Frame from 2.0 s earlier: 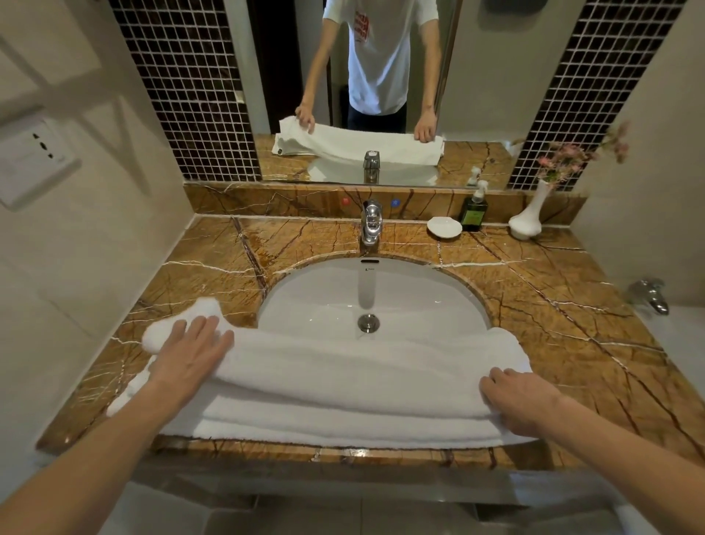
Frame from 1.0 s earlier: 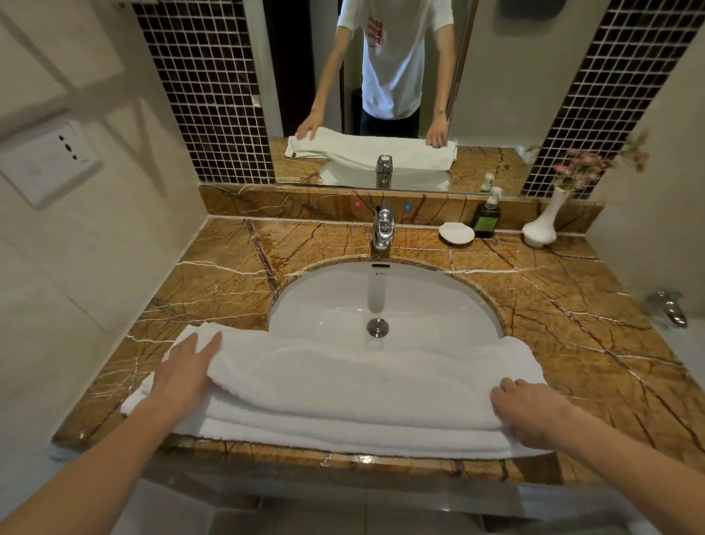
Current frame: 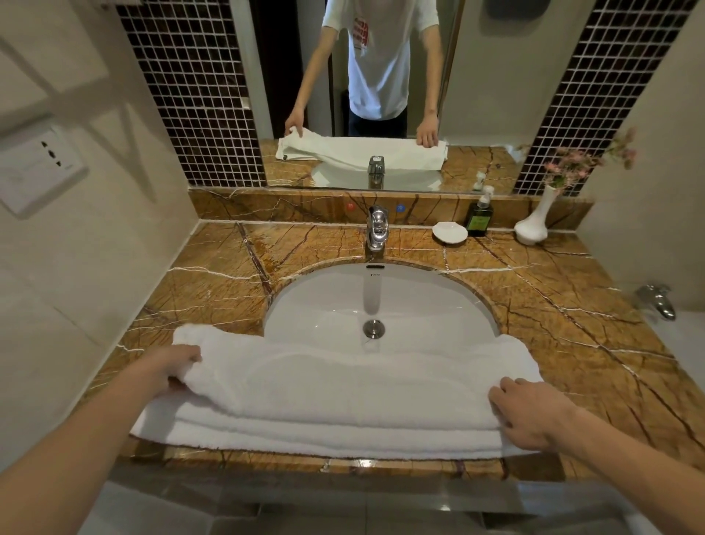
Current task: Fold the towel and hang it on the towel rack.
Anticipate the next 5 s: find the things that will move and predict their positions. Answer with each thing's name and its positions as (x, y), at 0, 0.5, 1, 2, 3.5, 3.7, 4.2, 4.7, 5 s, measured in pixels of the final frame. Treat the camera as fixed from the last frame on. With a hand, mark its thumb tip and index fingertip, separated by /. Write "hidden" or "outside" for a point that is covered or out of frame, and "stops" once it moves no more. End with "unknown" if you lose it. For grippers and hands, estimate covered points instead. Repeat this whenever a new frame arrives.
white hand towel: (355, 384) (349, 383) (344, 382) (349, 396) (334, 392) (330, 391) (313, 374) (248, 274) (237, 245)
left hand: (200, 365)/(190, 368) (186, 351)/(197, 343) (179, 344)/(179, 332) (311, 394)/(303, 352) (392, 451)/(388, 387) (393, 451)/(388, 389) (367, 377)/(370, 385) (228, 215)/(248, 218) (98, 70)/(179, 119)
right hand: (493, 410)/(488, 396) (495, 415)/(489, 398) (492, 414)/(489, 401) (434, 407)/(436, 367) (523, 420)/(480, 381) (518, 409)/(493, 392) (434, 270)/(430, 272) (305, 162)/(302, 161) (232, 132)/(238, 162)

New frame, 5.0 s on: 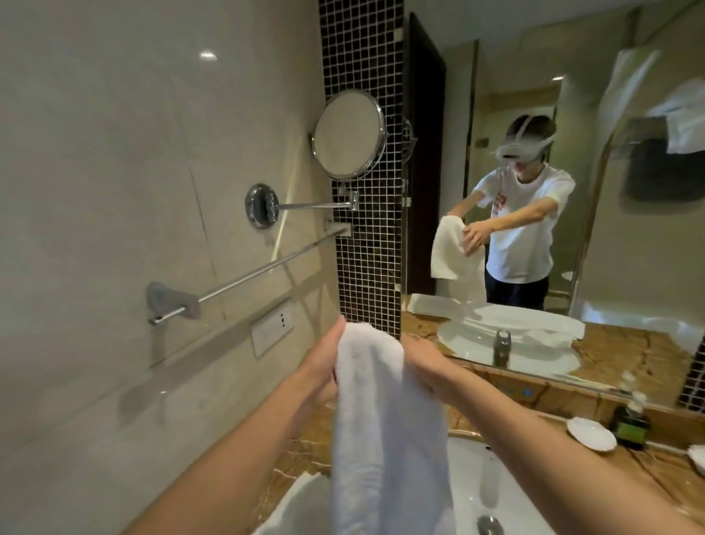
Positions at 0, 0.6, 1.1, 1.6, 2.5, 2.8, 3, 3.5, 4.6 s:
white hand towel: (388, 425) (365, 358) (352, 335) (331, 289) (320, 291) (336, 273) (347, 270) (338, 258) (264, 255)
left hand: (343, 316)/(371, 335) (323, 290)/(336, 281) (290, 234)/(283, 236) (286, 179)/(281, 167) (272, 180)/(261, 168) (262, 180)/(261, 171) (265, 180)/(270, 169) (264, 136)/(264, 125) (212, 185)/(199, 160)
right hand: (398, 341)/(395, 355) (394, 273)/(394, 257) (363, 216)/(358, 212) (361, 177)/(356, 185) (346, 189)/(335, 199) (353, 171)/(342, 177) (355, 163)/(342, 171) (342, 137)/(340, 146) (271, 163)/(261, 164)

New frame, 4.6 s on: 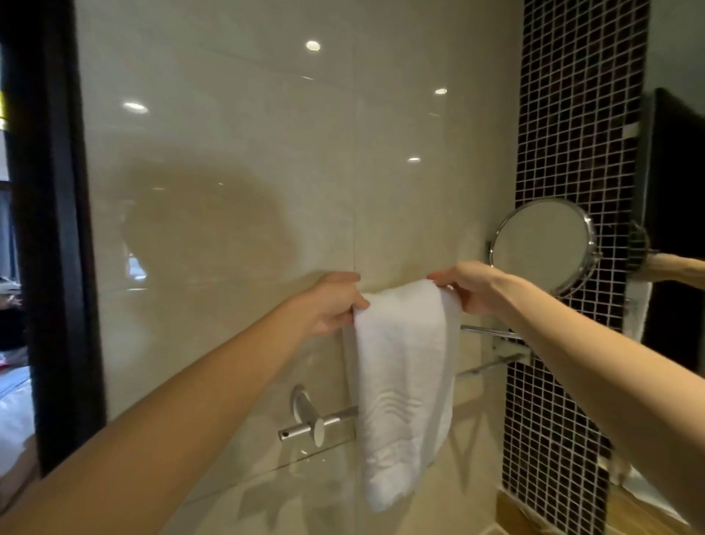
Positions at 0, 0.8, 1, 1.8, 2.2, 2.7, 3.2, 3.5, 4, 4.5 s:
white hand towel: (404, 386) (414, 427) (408, 433) (421, 438) (434, 464) (431, 460) (435, 471) (417, 472) (425, 470) (419, 473)
left hand: (365, 308)/(363, 279) (369, 363)/(369, 348) (374, 363)/(367, 347) (376, 378)/(373, 359) (374, 387)/(377, 375) (381, 397)/(376, 397) (387, 403)/(379, 403) (400, 405)/(388, 390) (394, 402)/(373, 403) (406, 380)/(397, 367)
right hand: (433, 285)/(423, 282) (441, 341)/(437, 339) (451, 351)/(436, 335) (456, 354)/(443, 339) (460, 365)/(448, 353) (464, 373)/(448, 361) (447, 378)/(436, 372) (420, 377)/(413, 365) (408, 382)/(409, 394) (401, 385)/(394, 377)

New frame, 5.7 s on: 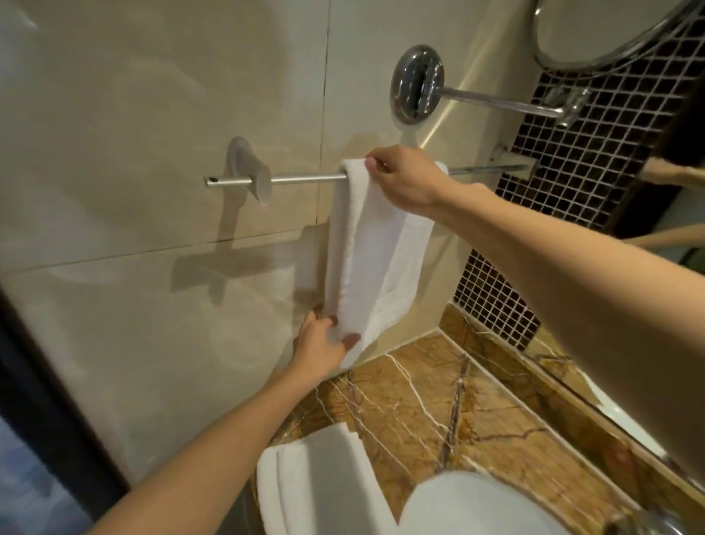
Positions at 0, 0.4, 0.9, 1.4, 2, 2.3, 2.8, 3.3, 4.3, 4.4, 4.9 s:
left hand: (362, 336)/(342, 323) (356, 333)/(345, 339) (345, 348)/(335, 356) (340, 354)/(334, 347) (351, 348)/(337, 359) (345, 344)/(339, 335) (348, 337)/(342, 327) (343, 338)/(329, 329) (348, 345)/(341, 349) (348, 345)/(341, 352) (339, 343)/(327, 334)
right hand: (371, 160)/(382, 180) (373, 160)/(384, 180) (372, 158)/(383, 177) (372, 155)/(378, 173) (365, 153)/(376, 176) (370, 157)/(365, 157) (372, 156)/(364, 164) (377, 158)/(368, 160) stops

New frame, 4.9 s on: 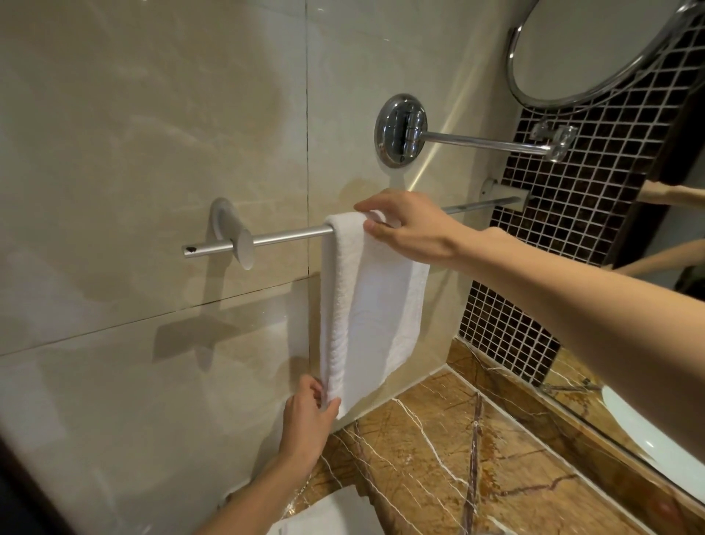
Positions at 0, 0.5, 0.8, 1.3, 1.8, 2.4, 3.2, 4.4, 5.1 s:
white hand towel: (371, 312) (377, 310) (379, 308) (409, 301) (439, 290) (463, 282) (470, 280) stops
left hand: (339, 399)/(325, 391) (336, 402)/(331, 396) (346, 402)/(339, 395) (375, 392)/(370, 382) (403, 373)/(397, 365) (427, 360)/(421, 353) (435, 356)/(430, 346) (432, 342)/(406, 314) (396, 415)/(376, 391)
right hand: (367, 219)/(357, 208) (365, 219)/(364, 222) (375, 219)/(367, 215) (407, 216)/(398, 207) (445, 210)/(435, 201) (474, 206)/(465, 198) (484, 204)/(472, 198) (497, 215)/(488, 201) (475, 375)/(462, 345)

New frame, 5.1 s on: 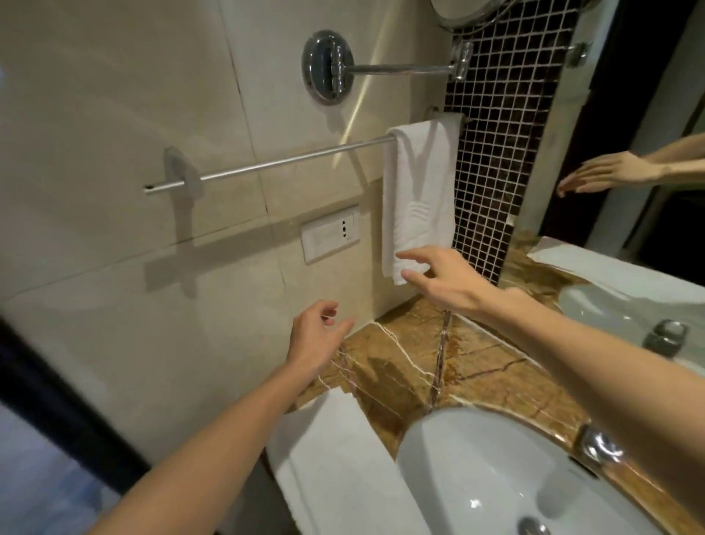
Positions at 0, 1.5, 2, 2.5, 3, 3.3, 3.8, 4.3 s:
white hand towel: (352, 480) (352, 480) outside outside (423, 489) (406, 411) (362, 385) (337, 343)
left hand: (352, 317)/(337, 303) outside outside/(334, 521) (390, 525)/(364, 472) (381, 435)/(343, 380) (365, 386)/(296, 311) (296, 267)/(270, 206) (244, 182)/(256, 166)
right hand: (401, 270)/(395, 252) outside outside (437, 519)/outside (432, 404)/(429, 406) (428, 320)/(422, 332) (402, 226)/(413, 245) (407, 185)/(406, 199)

